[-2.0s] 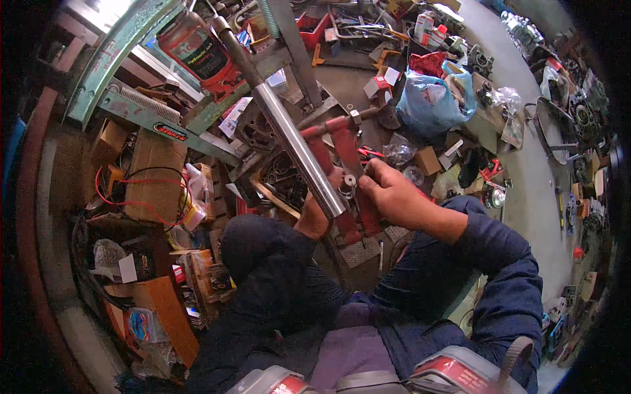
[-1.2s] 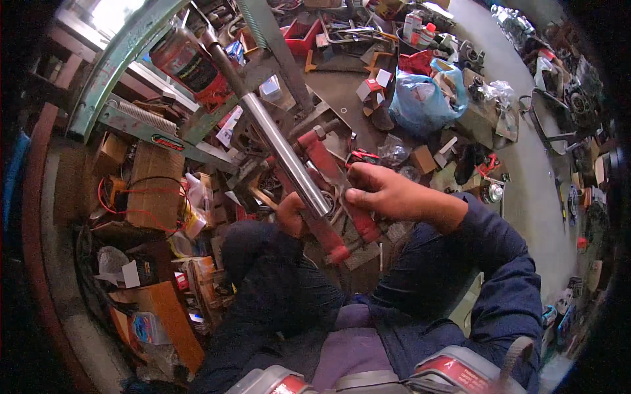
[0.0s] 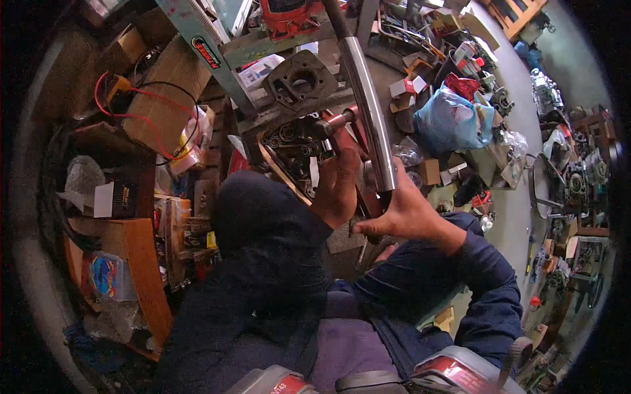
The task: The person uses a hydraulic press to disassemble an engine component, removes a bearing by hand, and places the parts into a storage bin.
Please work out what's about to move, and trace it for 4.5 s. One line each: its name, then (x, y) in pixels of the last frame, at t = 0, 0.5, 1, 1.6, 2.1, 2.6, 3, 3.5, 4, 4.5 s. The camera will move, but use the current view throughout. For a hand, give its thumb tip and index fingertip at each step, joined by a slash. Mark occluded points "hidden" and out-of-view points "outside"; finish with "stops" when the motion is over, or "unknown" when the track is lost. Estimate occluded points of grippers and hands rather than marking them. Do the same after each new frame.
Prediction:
red bearing puller clamp holding a shaft and bearing: (361, 165) (366, 173) (367, 173) (362, 171) (356, 165) (354, 165) (356, 160) (319, 168) (253, 155) (281, 164)
large dark engine cylinder block: (301, 82) (301, 82) (301, 82) (301, 82) (301, 82) (301, 82) (301, 82) (291, 81) (310, 78) (328, 196)
left hand: (337, 149)/(366, 139) (337, 143)/(356, 124) (323, 158)/(355, 127) (315, 161)/(347, 130) (330, 148)/(345, 138) (344, 146)/(358, 138) (339, 141)/(353, 127) (301, 148)/(312, 148) (239, 132)/(242, 131) (280, 140)/(285, 139)
right hand: (357, 230)/(376, 151) (361, 215)/(375, 156) (364, 216)/(377, 153) (364, 212)/(373, 149) (364, 203)/(373, 147) (358, 204)/(370, 145) (364, 193)/(374, 160) (322, 100)/(320, 80) (318, 111)/(326, 96) (322, 202)/(339, 193)

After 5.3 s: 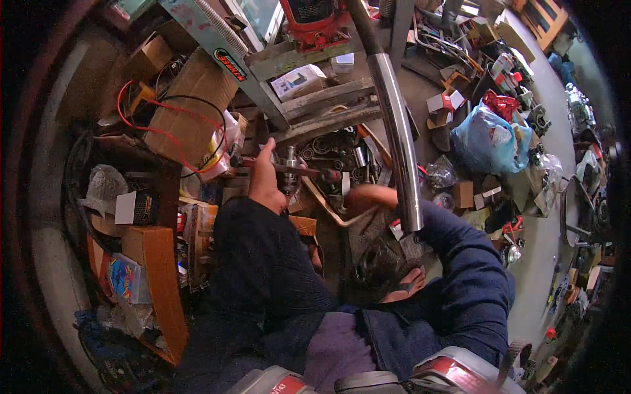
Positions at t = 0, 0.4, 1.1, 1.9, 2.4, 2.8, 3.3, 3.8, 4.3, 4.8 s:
red bearing puller clamp holding a shaft and bearing: (289, 169) (313, 170) (316, 161) (324, 159) (337, 122) (330, 106) (349, 92) (322, 89) (323, 85) (341, 92)
small silver-faced engine cylinder block: hidden hidden (348, 151) (332, 89) (317, 96) stops
left hand: (272, 139)/(288, 148) (305, 147)/(312, 156) (303, 131)/(317, 140) (309, 131)/(320, 135) (324, 96)/(336, 103) (317, 79)/(321, 83) (326, 62)/(327, 76) (321, 72)/(327, 64) (321, 69)/(327, 66) (320, 74)/(323, 67)
right hand: (357, 215)/(353, 202) (341, 135)/(344, 111) (359, 164)/(361, 132) (325, 103)/(354, 84) (349, 114)/(357, 84) (361, 113)/(364, 103) (349, 119)/(350, 102) (331, 112)/(333, 98) (328, 114)/(335, 103) (411, 162)/(407, 122)

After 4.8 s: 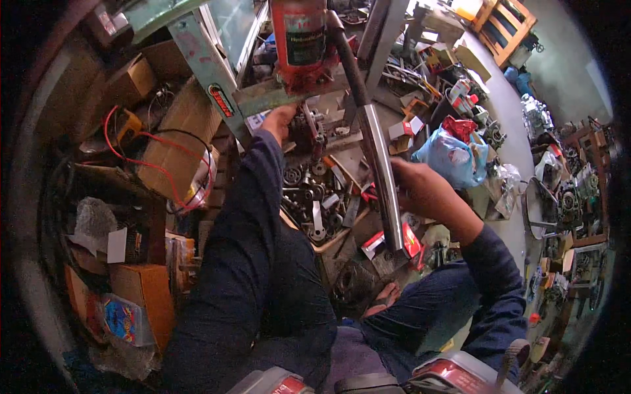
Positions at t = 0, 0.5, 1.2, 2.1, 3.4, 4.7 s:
red bearing puller clamp holding a shaft and bearing: (311, 125) (314, 125) (323, 126) (315, 123) (317, 117) (310, 124)
long steel jack pump handle: (372, 128) (372, 128) (372, 128) (473, 18) (390, 125) (390, 125)
left hand: (291, 107)/(295, 101) (300, 104)/(302, 98) (308, 102)/(311, 95) (295, 104)/(298, 100) (307, 95)/(313, 95) (293, 106)/(298, 96)
right hand: (385, 190)/(380, 156) (345, 142)/(351, 126) (379, 190)/(392, 169) (514, 94)/(540, 84) (356, 200)/(353, 199) (308, 110)/(312, 97)

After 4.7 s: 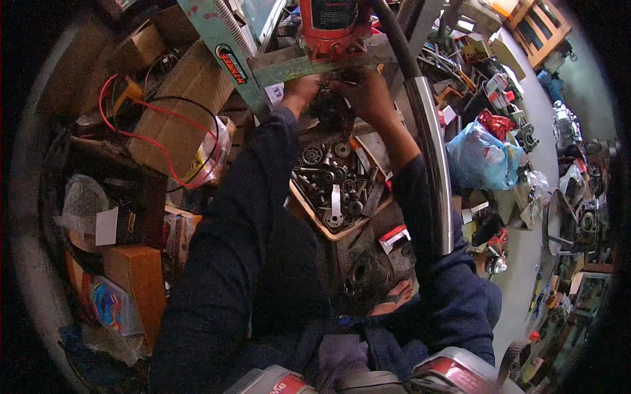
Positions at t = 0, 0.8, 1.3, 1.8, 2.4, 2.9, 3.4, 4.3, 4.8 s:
red bearing puller clamp holding a shaft and bearing: (333, 100) (339, 100) (344, 98) (330, 99) (350, 102) (351, 101) (344, 103) (321, 101) (331, 100)
long steel jack pump handle: (424, 108) (424, 108) (555, 38) (534, 65) (431, 110) (432, 108) (435, 101) (459, 24) outside
left hand: (315, 81)/(321, 70) (334, 89)/(328, 73) (318, 89)/(317, 79) (338, 91)/(337, 76) (337, 90)/(335, 72) (342, 88)/(339, 71) (334, 88)/(331, 72) (325, 86)/(326, 69) (323, 83)/(324, 76)
right hand: (332, 83)/(337, 70) (388, 120)/(393, 98) (556, 174)/(556, 145) (571, 160)/(584, 154) (457, 233)/(456, 204) (457, 252)/(460, 227) (445, 226)/(447, 203) (498, 145)/(504, 113) unknown

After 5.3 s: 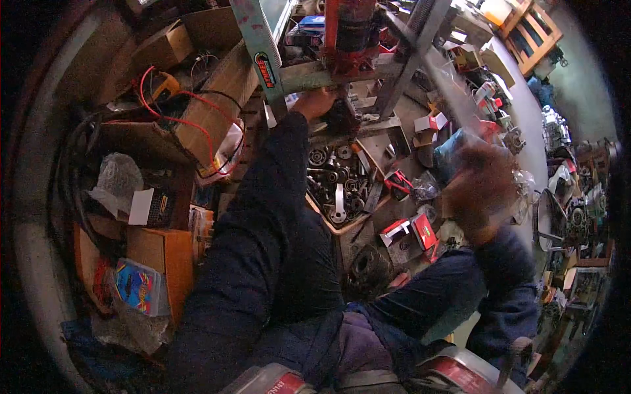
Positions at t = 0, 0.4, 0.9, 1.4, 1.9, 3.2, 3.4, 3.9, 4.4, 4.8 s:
red bearing puller clamp holding a shaft and bearing: (348, 104) (361, 104) (358, 103) (355, 105) (345, 101) (335, 102) (380, 96) (336, 104) (343, 104) (338, 113)
long steel jack pump handle: (446, 87) (455, 89) (414, 113) (441, 98) (400, 118) stops
left hand: (354, 96)/(349, 82) (336, 94)/(333, 79) (335, 91)/(331, 80) (346, 98)/(342, 86) (344, 101)/(341, 89) (337, 103)/(340, 90) (333, 103)/(334, 85) (327, 102)/(334, 83) (336, 107)/(332, 89) (322, 90)/(328, 85)
right hand: (481, 162)/(479, 150) (482, 136)/(483, 122) (440, 178)/(436, 167) (443, 193)/(454, 175) (361, 60)/(350, 70) (336, 84)/(344, 85) (369, 96)/(370, 98) (358, 164)/(359, 166) (338, 123)/(347, 129) (339, 138)/(358, 117)

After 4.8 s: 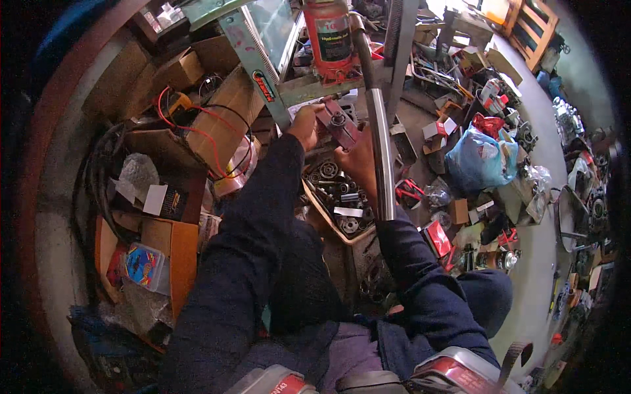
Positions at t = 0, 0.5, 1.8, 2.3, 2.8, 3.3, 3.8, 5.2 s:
red bearing puller clamp holding a shaft and bearing: (338, 124) (362, 109) (350, 108) (316, 132) (301, 174) (308, 168) (315, 160) (326, 137)
small silver-faced engine cylinder block: (332, 132) (332, 132) (332, 132) (338, 125) (343, 121) (374, 145) (377, 172) (385, 156)
left hand: (323, 104)/(328, 100) (339, 109)/(343, 106) (328, 97)/(331, 95) (323, 113)/(326, 113) (311, 151)/(312, 151) (317, 144)/(317, 145) (319, 131)/(322, 134) (332, 113)/(328, 115)
right hand: (340, 148)/(356, 126) (367, 129)/(386, 102) (356, 124)/(373, 118) (320, 157)/(335, 133) (327, 137)/(354, 115) (376, 163)/(383, 145) (367, 180)/(383, 171) (326, 162)/(341, 163)

